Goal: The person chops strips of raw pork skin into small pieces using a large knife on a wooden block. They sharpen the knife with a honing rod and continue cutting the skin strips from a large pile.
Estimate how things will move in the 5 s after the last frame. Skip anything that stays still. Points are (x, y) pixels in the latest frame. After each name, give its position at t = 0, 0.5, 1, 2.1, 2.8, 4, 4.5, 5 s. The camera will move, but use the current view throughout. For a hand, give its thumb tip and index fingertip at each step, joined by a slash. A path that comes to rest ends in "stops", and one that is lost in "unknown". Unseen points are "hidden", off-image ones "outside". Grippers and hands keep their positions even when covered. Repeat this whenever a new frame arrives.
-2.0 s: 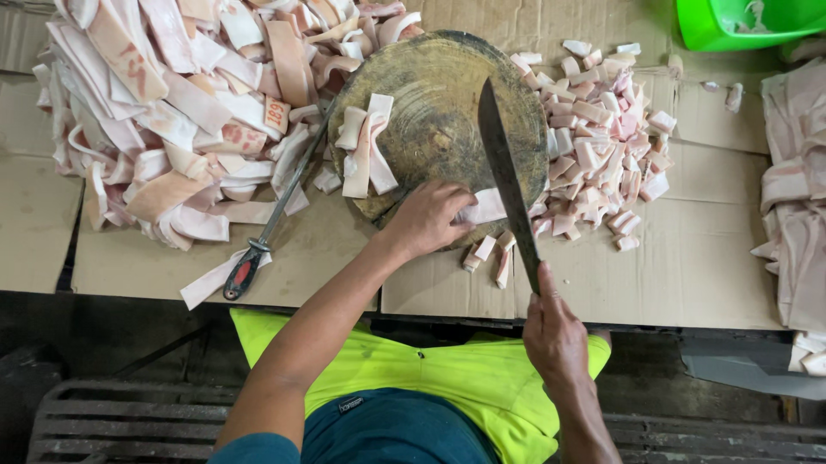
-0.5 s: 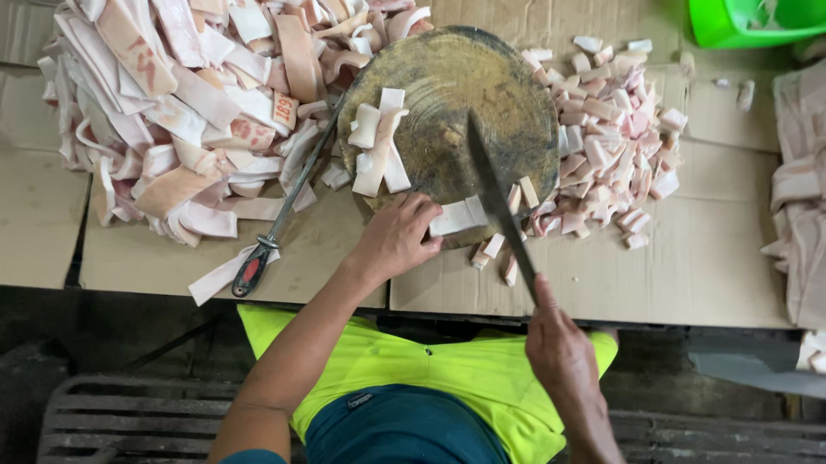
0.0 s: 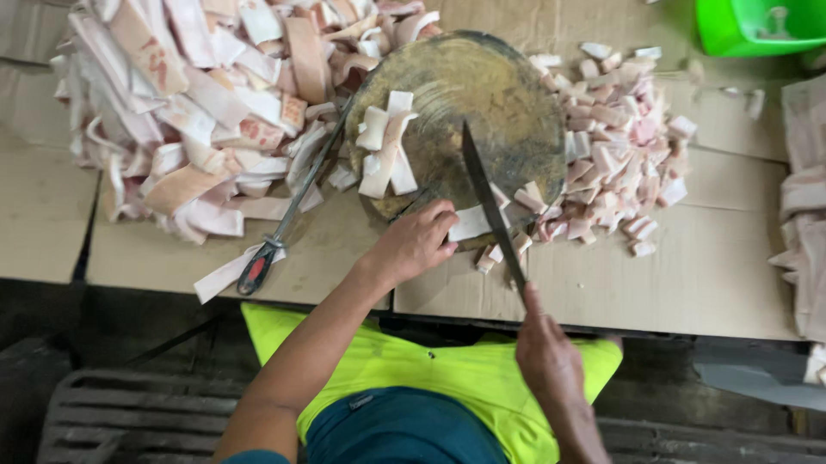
large machete knife: (494, 213) (484, 217) (473, 223) (584, 225) (515, 211) (550, 196) (537, 203) (469, 241)
curved pink pork skin strip: (383, 160) (383, 160) (383, 160) (451, 174) (473, 210) (457, 209) (451, 214) (450, 216)
left hand: (455, 247)/(454, 219) (463, 248)/(455, 224) (460, 244)/(452, 223) (448, 197)/(455, 185) (444, 237)/(451, 221) (434, 236)/(446, 220) (432, 239)/(444, 223) (401, 214)/(402, 176)
right hand: (526, 321)/(535, 280) (523, 324)/(530, 285) (516, 332)/(525, 289) (578, 315)/(600, 281) (553, 315)/(560, 281) (549, 323)/(564, 287) (537, 325)/(550, 289) (514, 352)/(522, 310)

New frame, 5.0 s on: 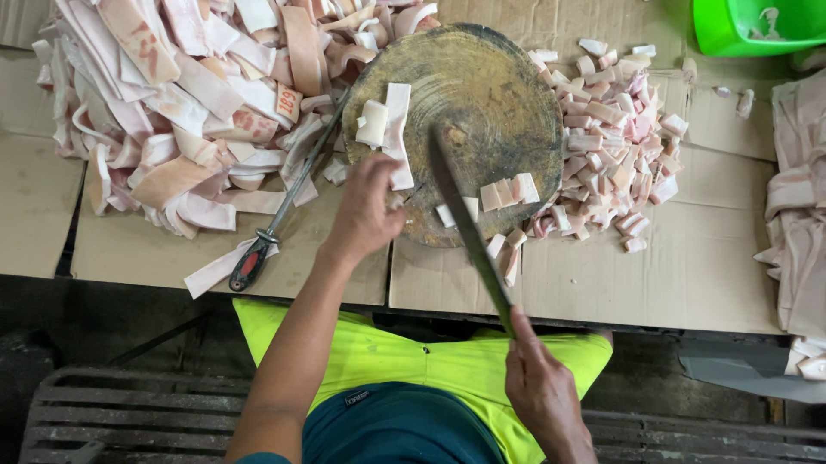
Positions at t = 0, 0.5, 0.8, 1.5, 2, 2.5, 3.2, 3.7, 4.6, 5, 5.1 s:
large machete knife: (471, 238) (610, 223) (585, 227) (590, 202) (576, 201) (546, 204) (507, 207) (499, 212) (505, 235) (611, 231) (574, 233)
flat white pork skin strip: (396, 134) (406, 132) (444, 168) (478, 221) (478, 222) (475, 222) (468, 218) (462, 220) hidden hidden hidden
short folded white pork skin piece: (372, 122) (372, 122) (372, 122) (372, 122) (372, 122) (372, 122) (372, 122) (372, 122) (381, 123) (474, 184) (485, 218)
left hand: (404, 210)/(407, 172) (411, 166)/(390, 126) (445, 185)/(436, 159) (447, 235)/(456, 219) (454, 228)/(458, 213) (463, 227)/(463, 215) (456, 239)/(454, 218) (458, 236)/(452, 218) (384, 140)/(365, 120) (461, 192)/(461, 185) (468, 224)/(474, 214)
right hand: (514, 349)/(522, 308) (603, 310)/(623, 279) (576, 320)/(599, 288) (574, 321)/(588, 291) (562, 326)/(578, 291) (543, 328)/(559, 292) (539, 325)/(549, 286) (530, 329)/(538, 290) (554, 323)/(565, 309) (603, 320)/(629, 290) (575, 325)/(598, 293)

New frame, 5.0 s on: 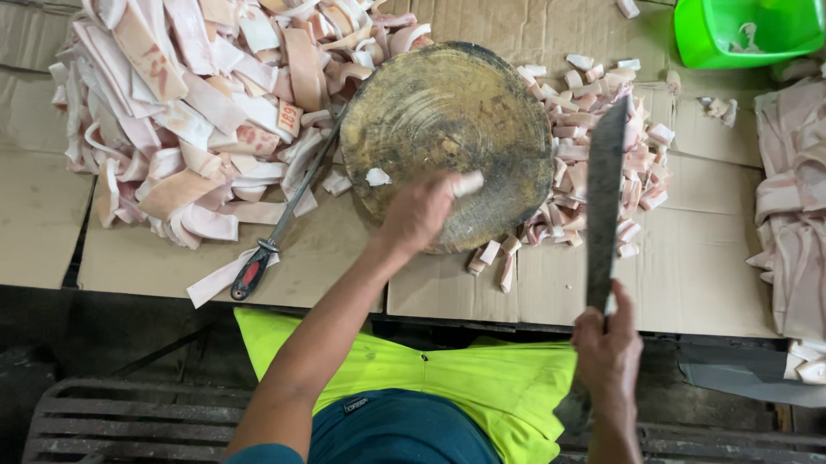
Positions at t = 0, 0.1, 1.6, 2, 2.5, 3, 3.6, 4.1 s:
large machete knife: (603, 226) (566, 229) (487, 205) (495, 220) (617, 214) (560, 221) (556, 186) (553, 195)
short folded white pork skin piece: (466, 183) (477, 216) (465, 220) (461, 218) hidden hidden hidden hidden
long tan pork skin strip: (305, 67) (305, 67) (305, 67) (305, 67) (297, 49) (341, 70) (487, 207) (479, 213)
left hand: (454, 191)/(454, 184) (462, 223)/(467, 212) (460, 243)/(452, 218) (402, 181)/(391, 161) (324, 72)/(286, 59) (352, 85)/(346, 69) (462, 233)/(468, 208) (463, 236)/(461, 215)
right hand: (597, 314)/(622, 283) (569, 320)/(592, 287) (527, 329)/(536, 294) (524, 334)/(535, 297) (606, 296)/(629, 268) (561, 304)/(584, 272) (559, 316)/(579, 281) (567, 317)/(577, 278)

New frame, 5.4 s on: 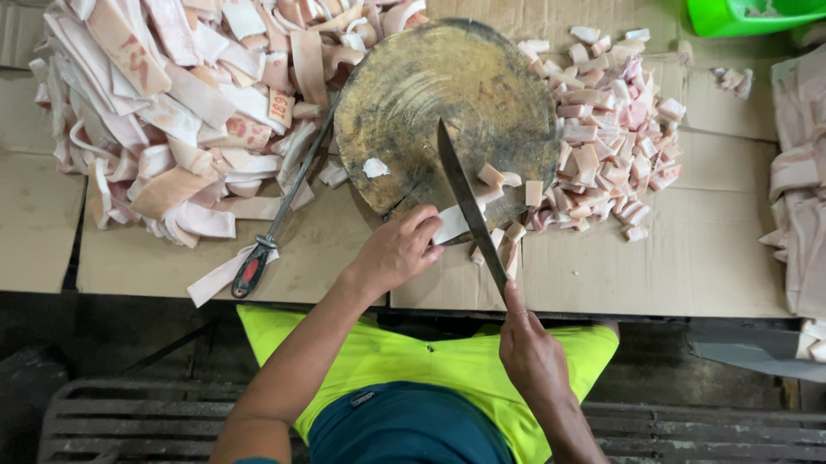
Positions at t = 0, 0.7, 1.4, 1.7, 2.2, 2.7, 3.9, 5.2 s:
large machete knife: (471, 213) (497, 205) (466, 240) (568, 206) (580, 221) (551, 195) (585, 183) (525, 207)
tan pork skin strip: (308, 66) (308, 66) (308, 66) (305, 69) (364, 71) (481, 217) (475, 212) (465, 219)
left hand: (444, 253)/(438, 224) (455, 250)/(446, 227) (343, 140)/(327, 120) (329, 94)/(293, 72) (370, 100)/(361, 96) (474, 240)/(469, 210) (464, 235)/(458, 211) (456, 248)/(450, 232)
right hand: (517, 322)/(522, 281) (531, 325)/(539, 284) (514, 340)/(526, 299) (580, 294)/(594, 265) (565, 301)/(578, 274) (559, 317)/(575, 284) (559, 320)/(572, 286) (551, 322)/(559, 286)

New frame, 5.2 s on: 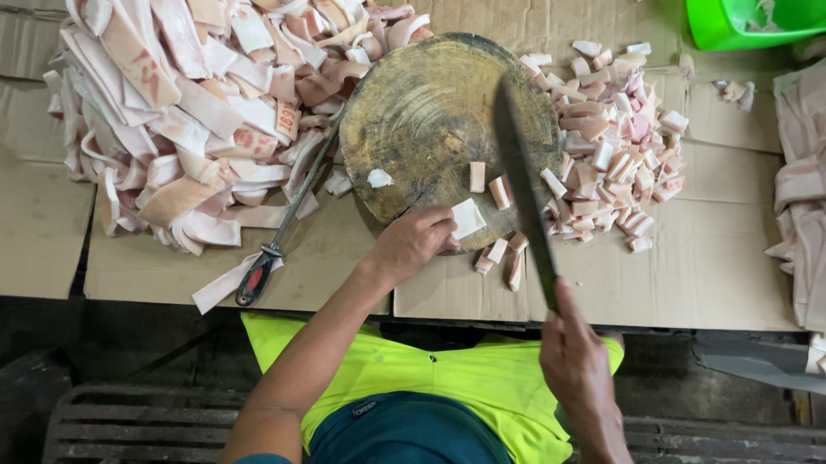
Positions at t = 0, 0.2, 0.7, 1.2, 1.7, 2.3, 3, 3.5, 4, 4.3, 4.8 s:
large machete knife: (527, 206) (552, 187) (520, 200) (458, 237) (617, 211) (539, 221) (531, 213) (522, 208) (520, 214) (473, 220) (478, 218)
pinkish pork skin strip: hidden hidden (316, 79) (316, 79) (324, 78) (471, 213) (468, 224) (465, 220) (448, 229) (447, 229) (462, 219)
left hand: (457, 247)/(451, 231) (463, 243)/(456, 226) (458, 246)/(448, 219) (339, 137)/(334, 103) (324, 91)/(334, 63) (445, 214)/(460, 177) (467, 246)/(453, 219) (473, 239)/(458, 213) (440, 257)/(432, 228) (436, 257)/(432, 239) (454, 237)/(452, 227)
right hand: (552, 321)/(561, 285) (545, 318)/(560, 283) (524, 323)/(541, 286) (517, 334)/(524, 296) (609, 289)/(638, 258) (544, 312)/(565, 274) (555, 326)/(567, 285) (550, 327)/(560, 284) (545, 330)/(556, 289) (517, 333)/(524, 290) (519, 323)/(528, 283)

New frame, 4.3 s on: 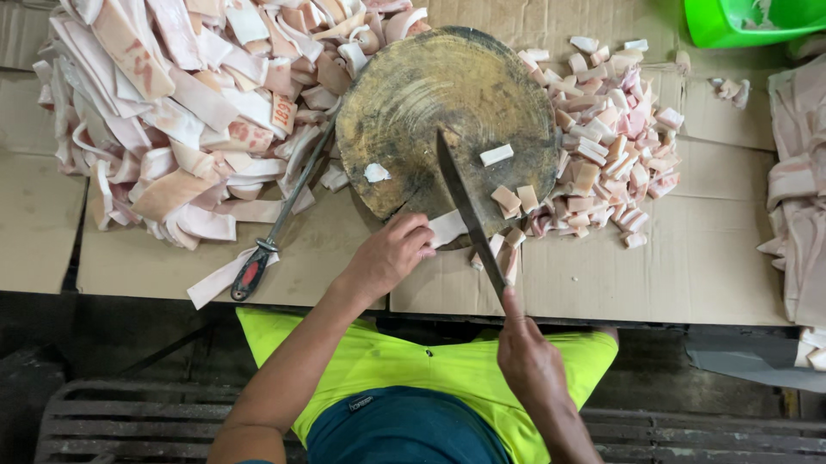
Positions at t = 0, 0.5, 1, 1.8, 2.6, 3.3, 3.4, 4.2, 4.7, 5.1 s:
large machete knife: (471, 219) (477, 217) (465, 221) (622, 192) (557, 223) (523, 209) (533, 222) (541, 190) (538, 183) (608, 169)
pinkish pork skin strip: (447, 228) (461, 218) (450, 221) hidden hidden hidden hidden hidden hidden hidden
bunch of pork skin strips: hidden hidden (124, 46) (138, 45) (333, 116) (389, 157) stops
wide white pork skin strip: hidden hidden hidden hidden (287, 90) (326, 98) (401, 130) (479, 208) stops
left hand: (435, 256)/(431, 237) (453, 236)/(451, 226) (444, 244)/(439, 225) (219, 63)/outside (329, 150)/(309, 115) (352, 128)/(326, 81) (409, 163)/(393, 109) (456, 234)/(455, 198) (453, 232)/(455, 209) (456, 233)/(459, 213)
right hand: (515, 331)/(522, 288) (518, 321)/(527, 281) (518, 330)/(525, 290) (618, 268)/(639, 243) (554, 305)/(570, 276) (552, 295)/(562, 261) (547, 298)/(561, 266) (551, 317)/(564, 281) (549, 308)/(562, 269) (583, 312)/(608, 280)

